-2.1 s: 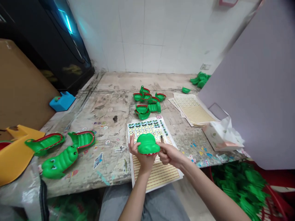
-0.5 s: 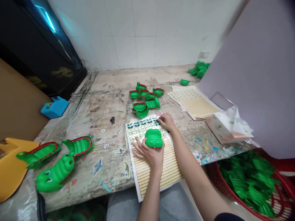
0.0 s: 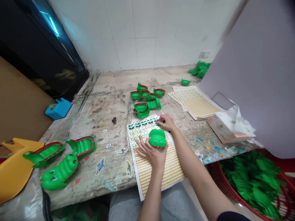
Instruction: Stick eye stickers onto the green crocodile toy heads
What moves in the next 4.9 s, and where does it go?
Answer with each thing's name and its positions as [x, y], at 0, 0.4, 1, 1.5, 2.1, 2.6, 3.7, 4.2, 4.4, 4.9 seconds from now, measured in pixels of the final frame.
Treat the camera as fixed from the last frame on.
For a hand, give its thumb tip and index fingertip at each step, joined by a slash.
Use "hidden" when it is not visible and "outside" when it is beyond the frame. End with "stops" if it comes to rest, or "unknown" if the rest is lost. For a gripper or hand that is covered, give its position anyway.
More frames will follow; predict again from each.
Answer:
right hand: [158, 122]/[160, 123] [157, 122]/[161, 122] [154, 129]/[158, 129] [157, 126]/[161, 126] [156, 131]/[160, 133] [156, 131]/[161, 134] [151, 123]/[157, 115] [159, 121]/[162, 122] [159, 122]/[162, 123] [158, 124]/[161, 124]

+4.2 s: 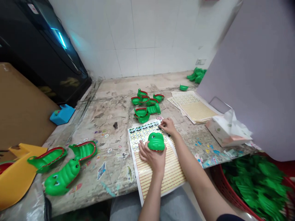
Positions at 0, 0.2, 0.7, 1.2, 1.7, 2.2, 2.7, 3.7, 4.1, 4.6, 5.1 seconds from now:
green crocodile toy head: [156, 142] [156, 142] [156, 141] [156, 142] [155, 141] [156, 140] [155, 140] [155, 141] [156, 142] [156, 143] [152, 121]
left hand: [162, 144]/[149, 143] [162, 144]/[149, 142] [162, 145]/[149, 143] [162, 145]/[149, 142] [160, 146]/[149, 142] [156, 147]/[149, 143] [154, 147]/[149, 142] [155, 147]/[149, 143] [162, 145]/[148, 143] [161, 145]/[148, 141] [157, 123]/[145, 120]
right hand: [159, 126]/[162, 126] [159, 126]/[162, 127] [158, 128]/[161, 128] [157, 129]/[161, 128] [154, 141]/[161, 141] [153, 146]/[160, 147] unknown

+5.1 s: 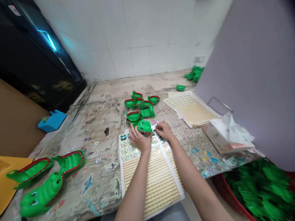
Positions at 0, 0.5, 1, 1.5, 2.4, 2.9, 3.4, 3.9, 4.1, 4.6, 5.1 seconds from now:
right hand: [156, 130]/[156, 130] [155, 130]/[157, 131] [154, 131]/[157, 131] [149, 122]/[151, 121] [144, 124]/[148, 124] [156, 129]/[158, 130] [155, 131]/[158, 133] [150, 123]/[153, 124] [148, 126]/[150, 128] [146, 130]/[148, 130] [148, 127]/[158, 123]

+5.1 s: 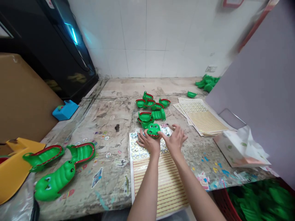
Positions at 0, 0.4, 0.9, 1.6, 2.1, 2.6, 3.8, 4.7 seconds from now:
green crocodile toy head: [153, 130] [153, 129] [96, 139] [21, 196] stops
green crocodile toy head: [145, 117] [145, 117] [145, 117] [145, 117] [142, 116] [139, 122] [150, 158] [151, 158]
left hand: [158, 132]/[147, 130] [158, 133]/[147, 130] [110, 147]/[85, 138] [109, 139]/[106, 133] [145, 129]/[146, 126] [136, 118]/[136, 120] [160, 164]/[139, 154] [158, 161]/[142, 157]
right hand: [161, 128]/[170, 126] [160, 132]/[161, 133] [160, 144]/[160, 143] [161, 145]/[160, 144] [161, 145]/[160, 145] [164, 147]/[160, 145] [149, 155]/[154, 157] [148, 129]/[151, 131]

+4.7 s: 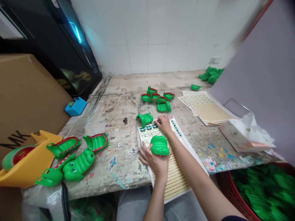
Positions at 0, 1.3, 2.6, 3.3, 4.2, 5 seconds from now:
right hand: [155, 121]/[158, 123] [158, 139]/[163, 141] [159, 120]/[162, 122] [159, 120]/[163, 122] [159, 121]/[161, 123] [165, 136]/[167, 136]

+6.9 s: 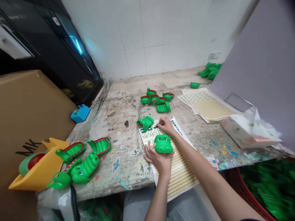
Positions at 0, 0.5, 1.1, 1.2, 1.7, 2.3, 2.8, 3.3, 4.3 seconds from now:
left hand: [169, 148]/[155, 145] [170, 148]/[156, 144] [161, 147]/[156, 144] [160, 147]/[156, 144] [160, 147]/[157, 144] [164, 147]/[158, 145] [171, 150]/[157, 146] stops
right hand: [157, 125]/[160, 125] [155, 126]/[158, 126] [162, 149]/[168, 152] [161, 148]/[167, 151] [164, 147]/[172, 145] [165, 140]/[175, 135] [159, 124]/[162, 125] [158, 125]/[161, 125] [161, 126]/[167, 126]

